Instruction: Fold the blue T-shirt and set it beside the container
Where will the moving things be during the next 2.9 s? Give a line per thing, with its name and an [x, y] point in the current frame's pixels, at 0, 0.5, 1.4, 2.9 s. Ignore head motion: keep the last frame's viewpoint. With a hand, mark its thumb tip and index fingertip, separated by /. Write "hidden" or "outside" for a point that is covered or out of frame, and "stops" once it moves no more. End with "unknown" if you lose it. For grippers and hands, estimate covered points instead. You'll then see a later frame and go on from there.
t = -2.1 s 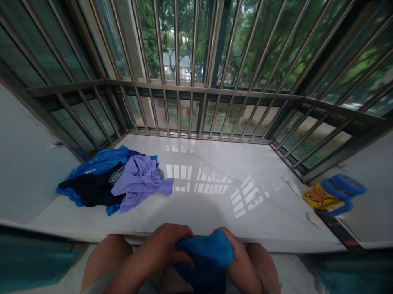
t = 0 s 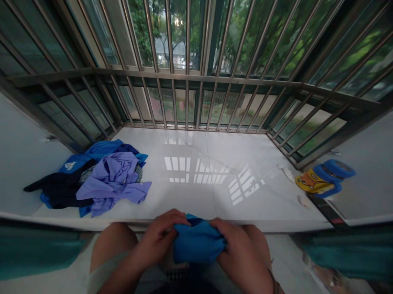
turquoise blue printed T-shirt: [196, 241] [193, 236] [194, 235] [212, 255]
left hand: [181, 228]/[190, 229] [158, 213]/[159, 219] [153, 207]/[155, 207] [193, 226]/[196, 237]
right hand: [219, 250]/[204, 233] [232, 246]/[236, 237] [247, 222]/[255, 229] [246, 255]/[237, 240]

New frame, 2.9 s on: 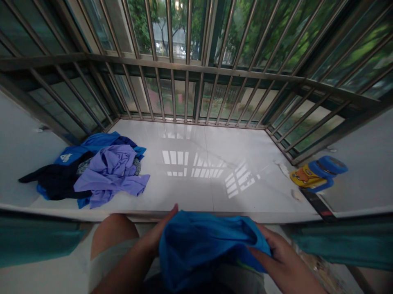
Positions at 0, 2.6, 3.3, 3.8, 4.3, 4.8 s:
turquoise blue printed T-shirt: [209, 243] [193, 199] [197, 151] [199, 155] [199, 184] [198, 176]
left hand: [192, 217]/[194, 227] [141, 138]/[134, 142] [178, 173]/[177, 164] [164, 173]/[165, 173] [172, 218]/[173, 216] [181, 184]/[178, 172]
right hand: [242, 244]/[233, 230] [271, 146]/[268, 151] [207, 187]/[210, 177] [223, 189]/[221, 190] [236, 234]/[232, 228] [212, 190]/[216, 179]

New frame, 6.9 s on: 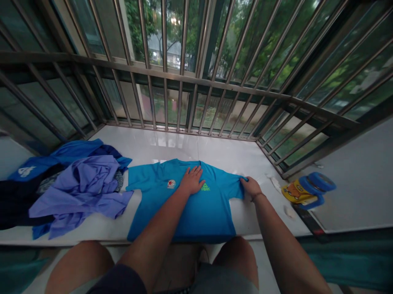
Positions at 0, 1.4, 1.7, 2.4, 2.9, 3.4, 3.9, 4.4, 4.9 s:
turquoise blue printed T-shirt: [187, 200] [185, 202] [187, 202] [184, 203] [185, 202] [184, 205] [185, 202] [189, 203] [194, 204]
left hand: [204, 180]/[204, 170] [196, 166]/[201, 161] [200, 165]/[204, 168] [197, 166]/[198, 168] [199, 165]/[202, 161] [208, 171]/[210, 168] [188, 169]/[188, 162] [151, 172]/[146, 173] [157, 191]/[161, 187]
right hand: [241, 178]/[241, 180] [228, 202]/[226, 199] [228, 202]/[226, 199] [220, 207]/[219, 202] [198, 212]/[197, 211] [207, 208]/[207, 198] [214, 207]/[221, 195] [225, 207]/[231, 196] [192, 204]/[197, 192]

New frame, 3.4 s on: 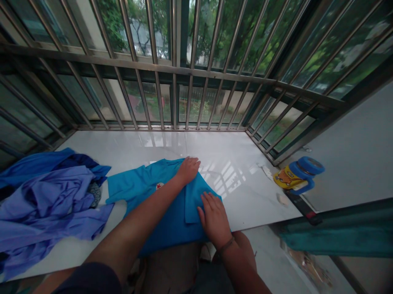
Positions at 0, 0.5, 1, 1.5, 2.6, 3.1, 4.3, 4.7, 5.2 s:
turquoise blue printed T-shirt: [175, 208] [176, 205] [181, 204] [185, 206] stops
left hand: [198, 168]/[201, 164] [176, 169]/[176, 161] [133, 179]/[129, 180] [139, 200]/[144, 195] [139, 205]/[148, 197] [138, 206]/[148, 202] [167, 223]/[169, 217] [158, 216]/[160, 209] [156, 214]/[156, 200]
right hand: [199, 209]/[199, 198] [208, 205]/[214, 191] [218, 203]/[224, 191] [182, 208]/[187, 193] [172, 195]/[176, 195] [178, 195]/[181, 198] [178, 170]/[174, 167] [182, 165]/[178, 162] [180, 163]/[178, 163]

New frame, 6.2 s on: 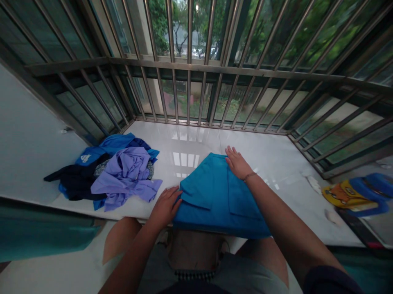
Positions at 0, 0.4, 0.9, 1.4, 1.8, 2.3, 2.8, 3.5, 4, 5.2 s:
left hand: [180, 200]/[183, 193] [191, 185]/[192, 182] [209, 203]/[209, 203] [209, 191]/[211, 189] [214, 177]/[214, 168] [209, 154]/[206, 151] [207, 155]/[205, 155] [211, 154]/[210, 154] [203, 206]/[201, 208] [210, 183]/[213, 178]
right hand: [227, 160]/[225, 151] [256, 184]/[254, 183] [230, 211]/[230, 210] [230, 207]/[228, 201] [212, 212]/[207, 203] [216, 207]/[211, 201] [229, 158]/[231, 156] [239, 159]/[239, 159] [239, 211]/[236, 210] [231, 197]/[230, 195]

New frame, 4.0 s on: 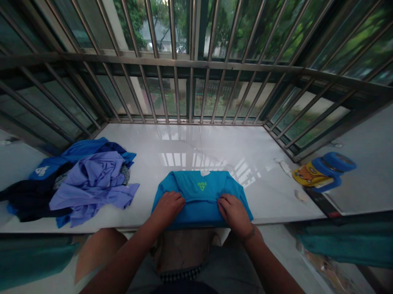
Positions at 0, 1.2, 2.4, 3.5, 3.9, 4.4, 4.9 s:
turquoise blue printed T-shirt: [200, 199] [200, 200] [192, 197] [194, 186] [195, 183] [195, 184] [195, 197]
left hand: [183, 204]/[182, 206] [189, 180]/[193, 175] [177, 170]/[173, 158] [169, 142]/[170, 141] [168, 165]/[170, 162] [166, 191]/[173, 187] [161, 229]/[167, 212]
right hand: [219, 204]/[216, 202] [209, 191]/[210, 189] [202, 171]/[208, 161] [212, 145]/[212, 143] [222, 160]/[217, 158] [223, 183]/[217, 178] [227, 211]/[222, 201]

